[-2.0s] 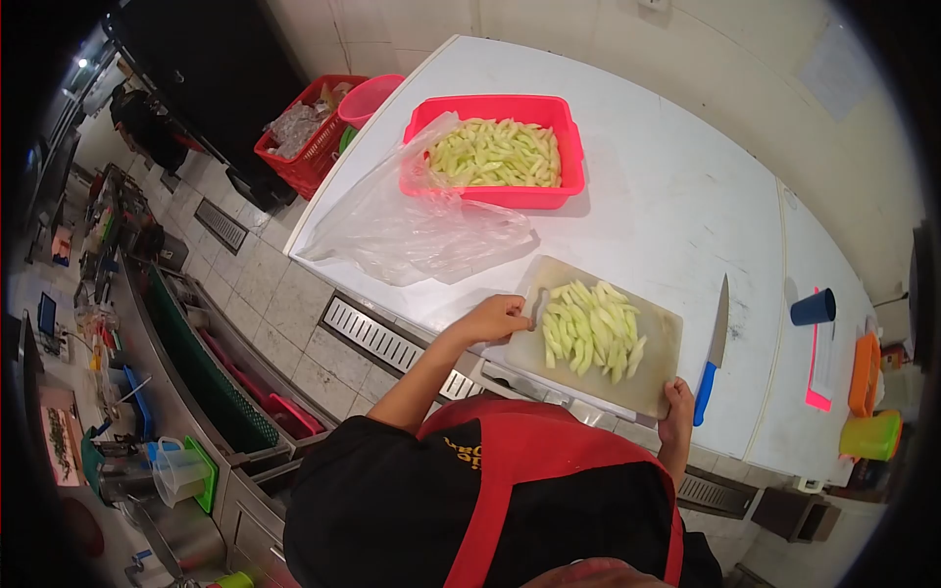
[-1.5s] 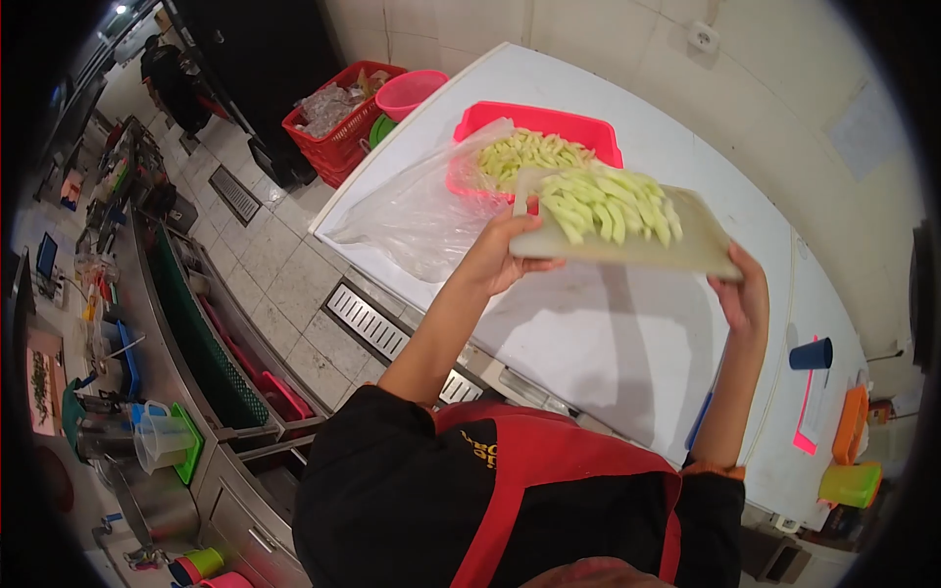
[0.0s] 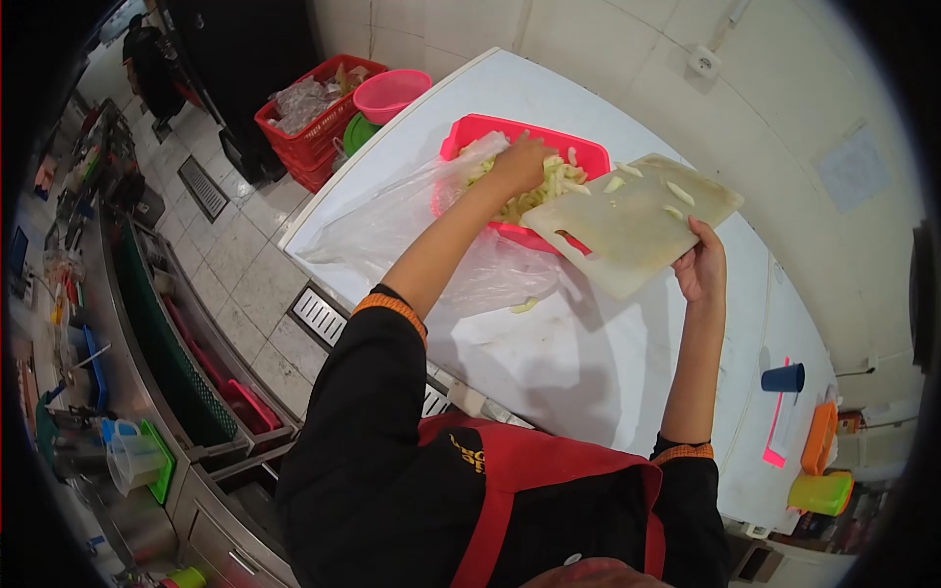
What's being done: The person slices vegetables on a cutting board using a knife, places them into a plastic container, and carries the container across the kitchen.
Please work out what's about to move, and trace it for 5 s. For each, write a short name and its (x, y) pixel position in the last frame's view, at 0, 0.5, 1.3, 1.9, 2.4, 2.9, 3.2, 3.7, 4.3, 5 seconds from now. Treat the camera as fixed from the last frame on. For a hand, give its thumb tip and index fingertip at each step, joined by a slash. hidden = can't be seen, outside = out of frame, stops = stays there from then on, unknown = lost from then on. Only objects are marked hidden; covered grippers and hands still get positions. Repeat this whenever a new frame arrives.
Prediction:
white cutting board: (632, 223) (638, 243) (651, 261) (647, 292) (668, 359) (657, 387) stops
pale vegetable slice: hidden hidden hidden hidden hidden hidden (631, 242) (654, 355) (652, 370) (640, 359)
left hand: (552, 166)/(565, 154) (568, 172)/(581, 157) (610, 192)/(612, 188) (598, 211)/(605, 203) (566, 218)/(577, 218) (559, 211)/(565, 210) (628, 248)/(627, 256) (627, 299)/(649, 301) (575, 286)/(644, 270) unknown
right hand: (690, 212)/(672, 207) (687, 239)/(669, 229) (681, 256)/(663, 241) (681, 299)/(668, 279) (692, 371)/(683, 355) (678, 403)/(687, 391) (686, 375)/(704, 348) (674, 352)/(675, 344) (650, 371)/(672, 339) (655, 352)/(673, 334)

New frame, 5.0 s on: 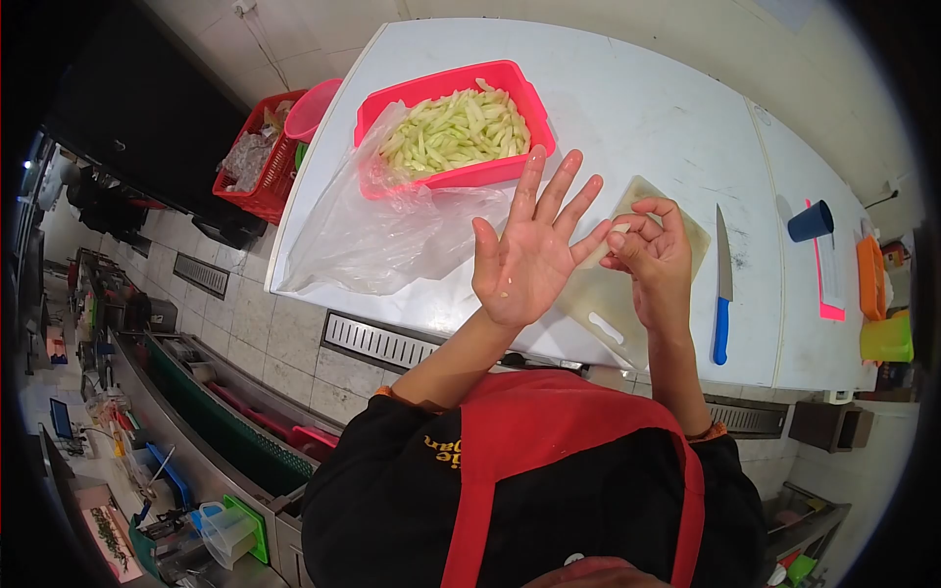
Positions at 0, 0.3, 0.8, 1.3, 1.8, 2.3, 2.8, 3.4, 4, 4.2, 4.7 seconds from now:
clear plastic bag: (382, 228) (382, 228) (382, 228) (382, 228) (382, 228) (382, 228) (382, 228) (443, 268) (630, 281) (584, 285) (477, 281)
blue-handled knife: (723, 285) (723, 285) (723, 285) (723, 285) (723, 285) (723, 285) (723, 285) (723, 285) (723, 285) (723, 285) (732, 253)
pale vegetable slice: (603, 247) (602, 246) (598, 240) (575, 245) (552, 248) hidden hidden hidden hidden hidden hidden
right hand: (613, 232)/(632, 205) (612, 231)/(632, 208) (609, 231)/(617, 214) (591, 238)/(593, 219) (574, 237)/(577, 224) (562, 152)/(565, 137) (692, 258)/(692, 247) (681, 270)/(684, 251) (598, 312)/(601, 285) (610, 360)/(606, 330) (725, 310)/(734, 284)

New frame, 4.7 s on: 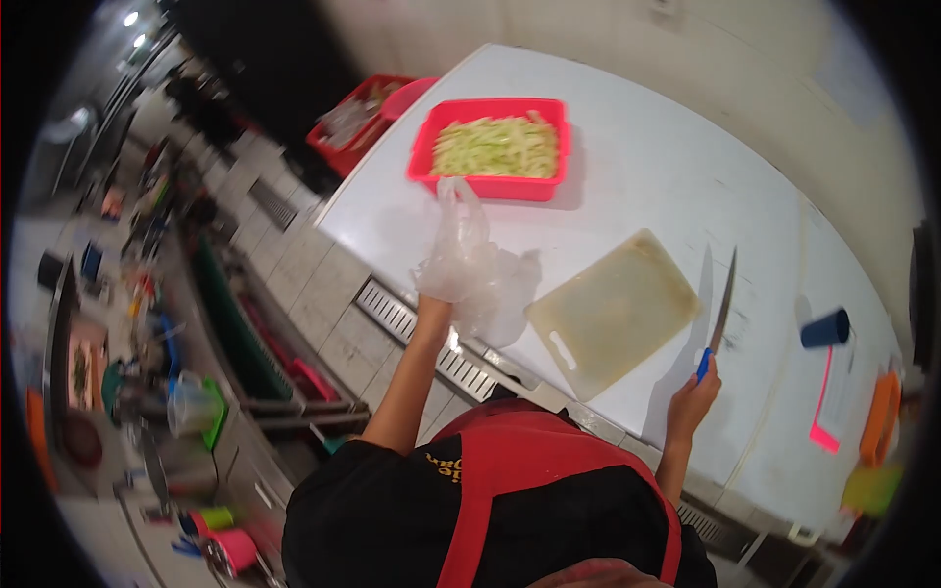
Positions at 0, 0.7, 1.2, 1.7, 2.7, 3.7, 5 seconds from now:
pink rectangular container: (490, 148) (490, 148) (490, 148) (490, 148) (485, 153) (253, 223) (216, 200)
clear plastic bag: (462, 262) (352, 417) (347, 470) hidden hidden hidden hidden
blue-handled knife: (719, 323) hidden hidden hidden (613, 268) hidden hidden
left hand: (457, 267)/(453, 249) (360, 422)/(356, 433) (341, 479)/(350, 485) (337, 472)/(344, 479) (280, 239)/(278, 232) (208, 234)/(212, 233) (195, 219)/(198, 223)
right hand: (692, 377)/(708, 353) (381, 295)/(367, 282) (314, 350)/(308, 351) (324, 350)/(323, 347) (532, 169)/(547, 182) (269, 180)/(269, 178) (219, 169)/(221, 169)

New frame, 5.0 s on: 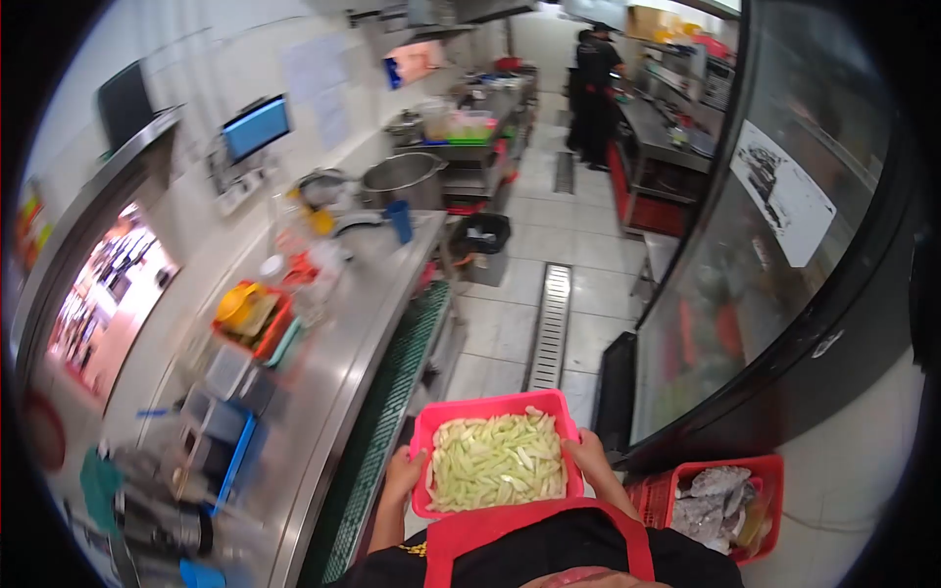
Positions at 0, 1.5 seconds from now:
pink rectangular container: (496, 456) (611, 172)
left hand: (427, 446)/(425, 447) (585, 164)/(579, 168)
right hand: (566, 438)/(567, 435) (636, 178)/(640, 182)

